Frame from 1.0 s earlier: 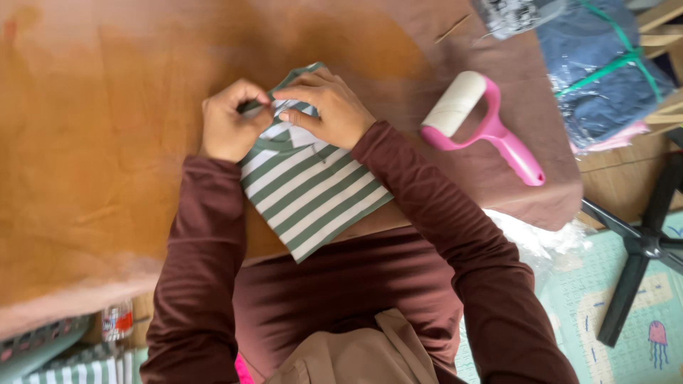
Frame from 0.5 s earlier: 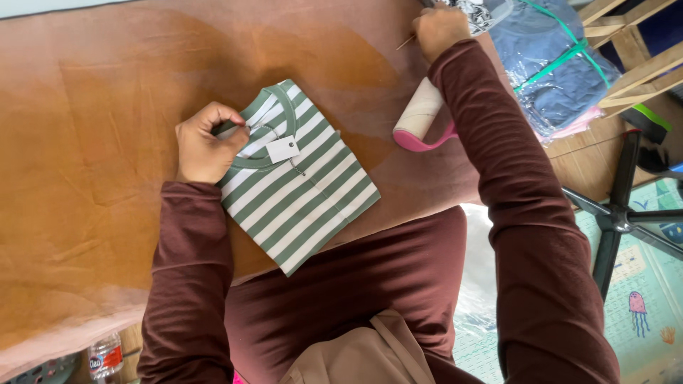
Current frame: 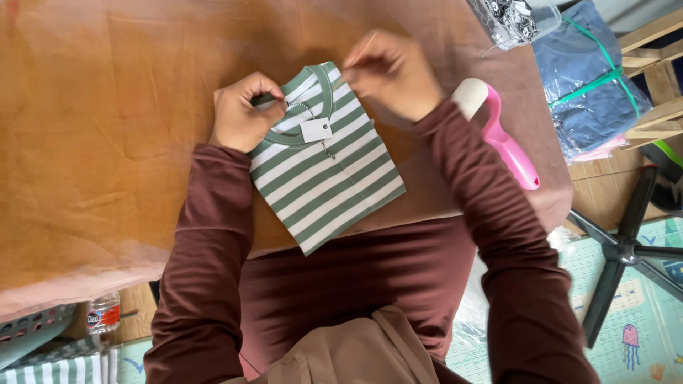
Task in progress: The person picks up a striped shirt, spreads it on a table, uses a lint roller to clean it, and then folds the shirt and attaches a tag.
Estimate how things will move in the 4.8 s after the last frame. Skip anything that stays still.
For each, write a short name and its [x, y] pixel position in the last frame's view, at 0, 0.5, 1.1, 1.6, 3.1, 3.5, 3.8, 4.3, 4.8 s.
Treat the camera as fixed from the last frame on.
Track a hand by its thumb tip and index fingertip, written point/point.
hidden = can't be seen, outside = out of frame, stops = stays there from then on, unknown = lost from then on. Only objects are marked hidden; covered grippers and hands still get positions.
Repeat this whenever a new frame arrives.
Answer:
thin wooden stick: [340, 80] [298, 103] [305, 105] [304, 106] [369, 52] stops
black and white hang tag with chain: [316, 130] [316, 130] [316, 130] [316, 130] [309, 130] [305, 128] [302, 121] [295, 99] [296, 104]
left hand: [280, 104]/[281, 101] [282, 105]/[281, 103] [286, 105]/[281, 102] [286, 106]/[281, 103] [272, 110]/[275, 113] [295, 136]/[296, 114] [290, 117]/[293, 120] [287, 95]/[284, 94] [289, 99]/[290, 95]
right hand: [340, 77]/[348, 67] [310, 105]/[307, 103] [313, 105]/[310, 105] [315, 106]/[312, 107] [333, 131]/[311, 139] [324, 155]/[314, 147] [311, 133]/[308, 129] [308, 104]/[306, 99] [307, 105]/[300, 99]

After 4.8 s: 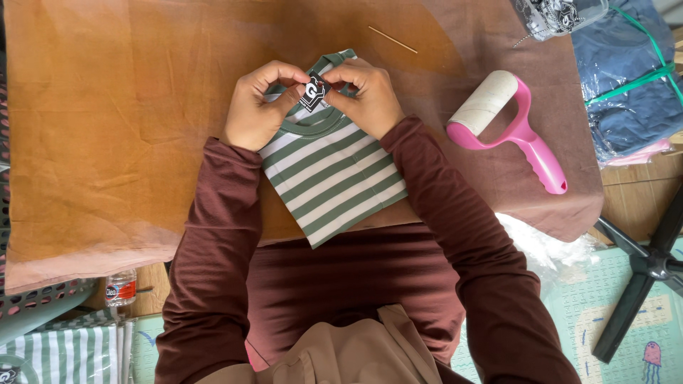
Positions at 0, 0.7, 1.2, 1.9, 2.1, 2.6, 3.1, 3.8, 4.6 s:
black and white hang tag with chain: [313, 92] [307, 80] [309, 83] [314, 91] [314, 92] [318, 102] [330, 103] [329, 105] [309, 105]
left hand: [306, 86]/[307, 82] [299, 78]/[299, 73] [300, 79]/[303, 73] [310, 89]/[313, 78] [308, 89]/[311, 79] [312, 94]/[317, 87] [280, 97]/[286, 83] [282, 92]/[283, 91] [309, 75]/[305, 75]
right hand: [324, 93]/[317, 87] [320, 88]/[320, 82] [320, 88]/[319, 81] [323, 83]/[321, 77] [323, 82]/[318, 73] [318, 87]/[318, 82] [325, 74]/[331, 71] [318, 91]/[317, 88] [310, 92]/[313, 87]

